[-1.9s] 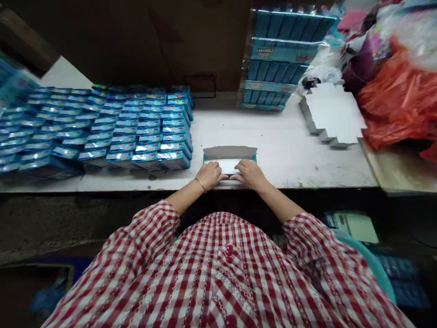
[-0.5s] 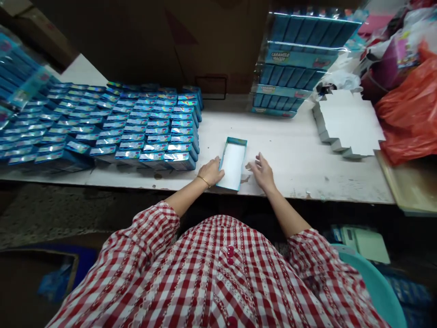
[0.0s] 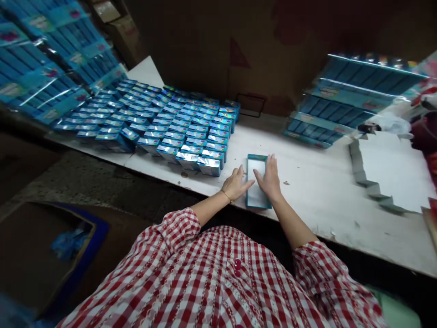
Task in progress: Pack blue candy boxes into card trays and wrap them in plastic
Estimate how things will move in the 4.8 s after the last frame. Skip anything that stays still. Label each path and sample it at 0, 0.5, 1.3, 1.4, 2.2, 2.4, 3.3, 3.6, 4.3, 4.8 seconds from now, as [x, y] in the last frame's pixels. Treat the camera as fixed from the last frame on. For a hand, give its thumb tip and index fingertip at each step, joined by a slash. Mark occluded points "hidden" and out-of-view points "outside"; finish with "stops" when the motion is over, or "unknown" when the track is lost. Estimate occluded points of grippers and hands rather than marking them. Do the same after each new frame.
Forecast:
bunch of four blue candy boxes: [214, 156] [215, 155] [223, 160] [229, 162] [270, 163] [270, 162] [266, 160] [267, 159] [265, 154] [265, 154]
left hand: [249, 181]/[244, 168] [201, 174]/[201, 167] [209, 155]/[213, 143] [214, 155]/[217, 143] [259, 153]/[260, 145] [259, 152]/[259, 144] [254, 182]/[251, 168] [254, 184]/[253, 170] [247, 183]/[243, 169] [228, 182]/[227, 170]
right hand: [252, 171]/[265, 154] [214, 173]/[212, 148] [238, 151]/[234, 143] [251, 152]/[242, 143] [291, 155]/[278, 148] [283, 152]/[278, 146] [265, 172]/[264, 158] [260, 178]/[256, 162] [223, 141]/[224, 121] [215, 146]/[213, 127]

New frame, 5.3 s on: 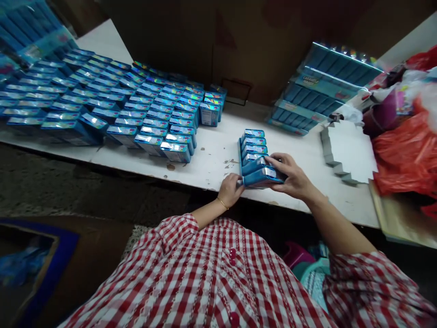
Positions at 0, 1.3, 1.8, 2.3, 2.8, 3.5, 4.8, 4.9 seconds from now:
blue card tray: [247, 169] [251, 160] [251, 158] [253, 158] [249, 166] [243, 176] stops
bunch of four blue candy boxes: [254, 147] [254, 147] [254, 147] [261, 136] [261, 147] [261, 161] [258, 159] [258, 159]
pair of blue candy boxes: [262, 173] [255, 165] [255, 162] [257, 160] [256, 172] [256, 189] stops
clear plastic sleeve: hidden hidden hidden hidden hidden [422, 221] [285, 151] [284, 146]
left hand: [244, 185]/[242, 181] [242, 176]/[245, 171] [241, 176]/[244, 171] [241, 149]/[239, 145] unknown
right hand: [265, 183]/[263, 155] [255, 174]/[253, 159] [256, 174]/[254, 155] [260, 156]/[258, 141] [321, 197]/[321, 188] [389, 214]/[385, 215] [277, 171]/[271, 172] [282, 167]/[277, 166]

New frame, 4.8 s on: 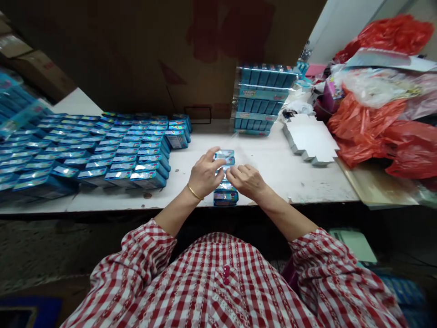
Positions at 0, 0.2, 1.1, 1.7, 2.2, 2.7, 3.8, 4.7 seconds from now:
blue card tray: [225, 187] [225, 187] [225, 187] [225, 188] [223, 205] [223, 196] [224, 196] [223, 200]
bunch of four blue candy boxes: [225, 166] [225, 166] [225, 166] [225, 165] [225, 180] [225, 174] [225, 169] [225, 177]
pair of blue candy boxes: [225, 193] [225, 193] [225, 193] [226, 193] [222, 212] [222, 204] [223, 200] [222, 210]
clear plastic sleeve: [234, 153] [233, 149] [218, 130] [218, 142] [221, 152] [223, 150] [224, 145] [225, 156]
left hand: [224, 168]/[226, 162] [228, 171]/[227, 165] [208, 138]/[208, 133] [213, 156]/[213, 153] [213, 169]/[209, 163] [215, 162]/[217, 164] [215, 157]/[216, 159] [211, 178]/[211, 182]
right hand: [232, 171]/[231, 174] [235, 167]/[233, 167] [240, 134]/[240, 134] [234, 153]/[232, 155] [237, 168]/[237, 166] [240, 163]/[240, 162] [240, 160]/[236, 160] [237, 179]/[239, 185]

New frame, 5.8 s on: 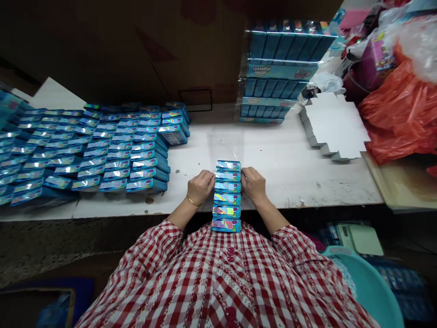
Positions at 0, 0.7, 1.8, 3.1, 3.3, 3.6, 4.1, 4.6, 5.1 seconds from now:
blue card tray: [227, 197] [227, 197] [225, 195] [224, 200] [225, 199] [226, 196] [225, 185] [224, 179] [214, 182]
bunch of four blue candy boxes: [227, 182] [228, 182] [224, 181] [223, 185] [223, 184] [224, 181] [223, 170] [223, 163] [216, 170]
pair of blue candy boxes: [226, 219] [226, 219] [224, 217] [223, 221] [224, 221] [226, 215] [223, 198] [222, 190] [186, 184]
clear plastic sleeve: [227, 155] [229, 159] [224, 167] [224, 179] [223, 181] [224, 180] [223, 177] [223, 173] [203, 180]
left hand: [213, 177]/[214, 178] [213, 180]/[212, 183] [209, 187]/[208, 186] [208, 204]/[208, 205] [208, 203]/[207, 202] [210, 207]/[207, 209] [210, 206]/[208, 209] [205, 203]/[203, 207] [163, 176]/[174, 180]
right hand: [244, 172]/[241, 174] [244, 183]/[244, 180] [242, 191]/[242, 196] [239, 209]/[237, 210] [243, 217]/[238, 216] [225, 237]/[218, 234] [221, 216]/[215, 214] [230, 165]/[230, 158] [240, 158]/[243, 162]

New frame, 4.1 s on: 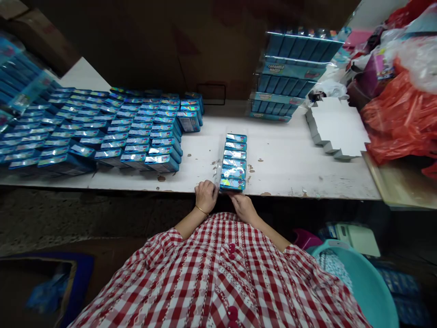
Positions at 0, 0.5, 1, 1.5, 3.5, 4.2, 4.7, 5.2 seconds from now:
blue card tray: [234, 169] [233, 165] [226, 163] [227, 164] [308, 35] [311, 29] stops
bunch of four blue candy boxes: [235, 152] [235, 147] [234, 149] [235, 150] [334, 7] outside stops
pair of blue candy boxes: [233, 179] [232, 173] [205, 159] [206, 158] outside stops
clear plastic sleeve: [234, 159] [234, 157] [224, 156] [225, 156] [314, 9] stops
white card tray blank: [339, 126] [339, 126] [339, 126] [339, 126] [339, 126] [345, 124] [343, 134] [246, 170]
left hand: [218, 188]/[216, 191] [214, 185]/[212, 189] [179, 154]/[187, 160] [189, 161]/[191, 165] outside [226, 154]/[221, 157] [224, 184]/[222, 183] [229, 171]/[230, 177]
right hand: [230, 195]/[223, 194] [244, 144]/[243, 139] [251, 141]/[254, 146] [247, 151]/[249, 153] outside [333, 135]/[333, 136] [324, 145]/[326, 147] [227, 175]/[228, 177]

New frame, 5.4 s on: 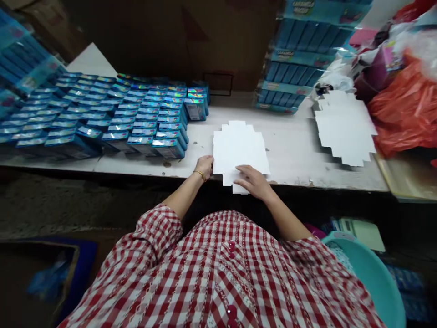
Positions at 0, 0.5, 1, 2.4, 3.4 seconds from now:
white card tray blank: [240, 155] [238, 154] [237, 157] [234, 145] [233, 148]
left hand: [220, 158]/[218, 158] [218, 180]/[222, 173] [224, 175]/[220, 179] [235, 170]/[236, 173] [237, 183]/[236, 178]
right hand: [233, 182]/[234, 168] [252, 182]/[240, 177] [252, 185]/[246, 181] [246, 172]/[240, 160] [244, 177]/[239, 169]

